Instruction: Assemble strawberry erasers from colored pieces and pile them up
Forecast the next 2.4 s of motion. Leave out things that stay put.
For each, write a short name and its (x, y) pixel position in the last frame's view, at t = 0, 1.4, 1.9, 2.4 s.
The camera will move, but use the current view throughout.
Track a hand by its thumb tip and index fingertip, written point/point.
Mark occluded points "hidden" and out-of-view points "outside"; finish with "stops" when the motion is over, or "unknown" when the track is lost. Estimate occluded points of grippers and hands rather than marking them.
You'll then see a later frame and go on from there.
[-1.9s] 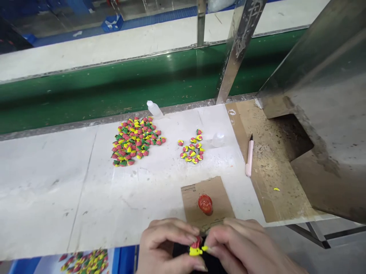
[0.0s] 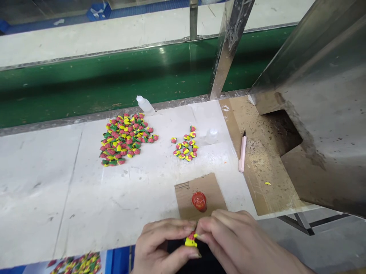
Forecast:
pink and yellow strawberry eraser: (191, 240) (202, 252) (209, 252) (231, 257)
left hand: (202, 251)/(195, 232) (207, 273)/(191, 234) (218, 273)/(202, 232) outside/(238, 247)
right hand: (206, 234)/(200, 238) (212, 260)/(201, 247) (217, 262)/(206, 251) (240, 258)/(236, 272)

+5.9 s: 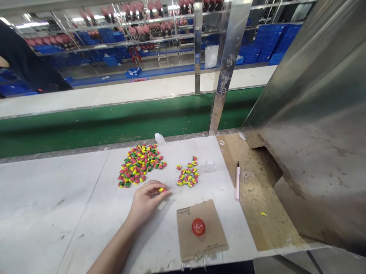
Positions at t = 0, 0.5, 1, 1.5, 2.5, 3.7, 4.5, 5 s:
pink and yellow strawberry eraser: (163, 190) (172, 208) (188, 244) (185, 246) (158, 236) (188, 229) stops
tiny yellow eraser piece: hidden hidden outside (210, 263) (202, 223) (208, 216) stops
round red glue cap: (198, 227) (198, 227) (198, 227) (198, 227) (198, 227) (202, 219) (204, 223) (203, 223)
left hand: (170, 191)/(166, 189) (170, 217)/(173, 219) outside/(214, 262) outside/(216, 254) (166, 233)/(165, 234) (194, 228)/(193, 225) stops

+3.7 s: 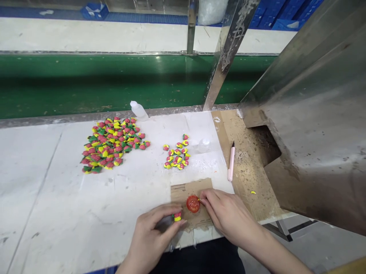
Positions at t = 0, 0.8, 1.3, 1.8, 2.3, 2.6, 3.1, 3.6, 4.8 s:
pink and yellow strawberry eraser: (177, 217) (179, 215) (177, 217) (161, 220) (183, 248) (184, 247) (187, 250) (188, 249) (188, 259)
tiny yellow eraser piece: (199, 199) (198, 201) (200, 202) (198, 203) (194, 246) (189, 246) (191, 246) (194, 246) (193, 263)
brown cardboard square: (193, 205) (197, 212) (196, 211) (193, 209) stops
left hand: (184, 215)/(183, 212) (183, 217)/(182, 210) (182, 217)/(180, 211) (164, 224)/(160, 213) (190, 266)/(179, 245) (192, 262)/(180, 249) (196, 264)/(185, 248) (199, 268)/(183, 244) outside/(186, 249)
right hand: (204, 198)/(202, 203) (203, 200)/(204, 206) (205, 200)/(201, 205) (205, 200)/(204, 206) (197, 240)/(198, 252) (193, 241)/(194, 252) (199, 240)/(196, 252) (202, 239)/(200, 253) (203, 256)/(196, 267)

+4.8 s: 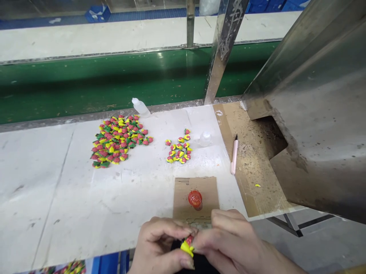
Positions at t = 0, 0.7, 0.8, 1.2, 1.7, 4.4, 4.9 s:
pink and yellow strawberry eraser: (188, 244) (192, 250) (192, 248) (207, 269) (206, 262) (172, 167) (172, 167)
left hand: (195, 269)/(185, 235) (195, 258)/(191, 231) (194, 263)/(189, 229) outside/(210, 262) outside/(214, 251) (133, 198)/(136, 194) outside/(198, 255)
right hand: (202, 241)/(196, 252) (198, 258)/(191, 248) (200, 258)/(193, 247) outside (218, 273)/outside unknown

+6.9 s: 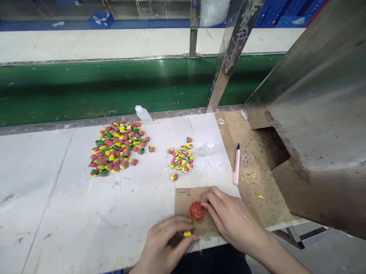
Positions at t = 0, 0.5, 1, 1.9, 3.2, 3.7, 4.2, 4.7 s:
pink and yellow strawberry eraser: (187, 234) (186, 231) (187, 229) (199, 260) (201, 267) outside outside outside
tiny yellow eraser piece: (201, 204) (203, 207) (203, 206) (203, 257) (204, 273) hidden hidden hidden
left hand: (198, 233)/(194, 229) (192, 229)/(193, 228) (194, 230)/(193, 226) (210, 273)/(202, 257) outside/(211, 259) outside/(208, 262) outside/(200, 249) unknown
right hand: (207, 202)/(205, 208) (209, 205)/(206, 210) (208, 203)/(206, 209) (211, 254)/(208, 257) (209, 261)/(207, 269) (222, 267)/outside outside outside

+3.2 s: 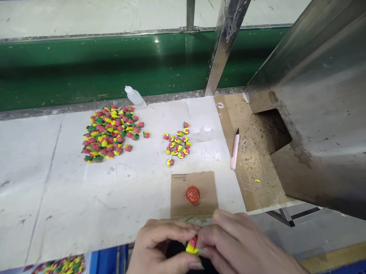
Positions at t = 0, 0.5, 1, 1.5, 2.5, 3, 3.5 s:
pink and yellow strawberry eraser: (193, 245) (197, 252) (203, 263) (206, 264) outside (207, 267) (204, 256)
left hand: (207, 270)/(202, 238) outside/(199, 241) outside/(193, 229) unknown
right hand: (201, 240)/(200, 246) (214, 245)/(204, 257) (212, 268)/(201, 255) outside/(209, 260) outside outside outside/(204, 265)

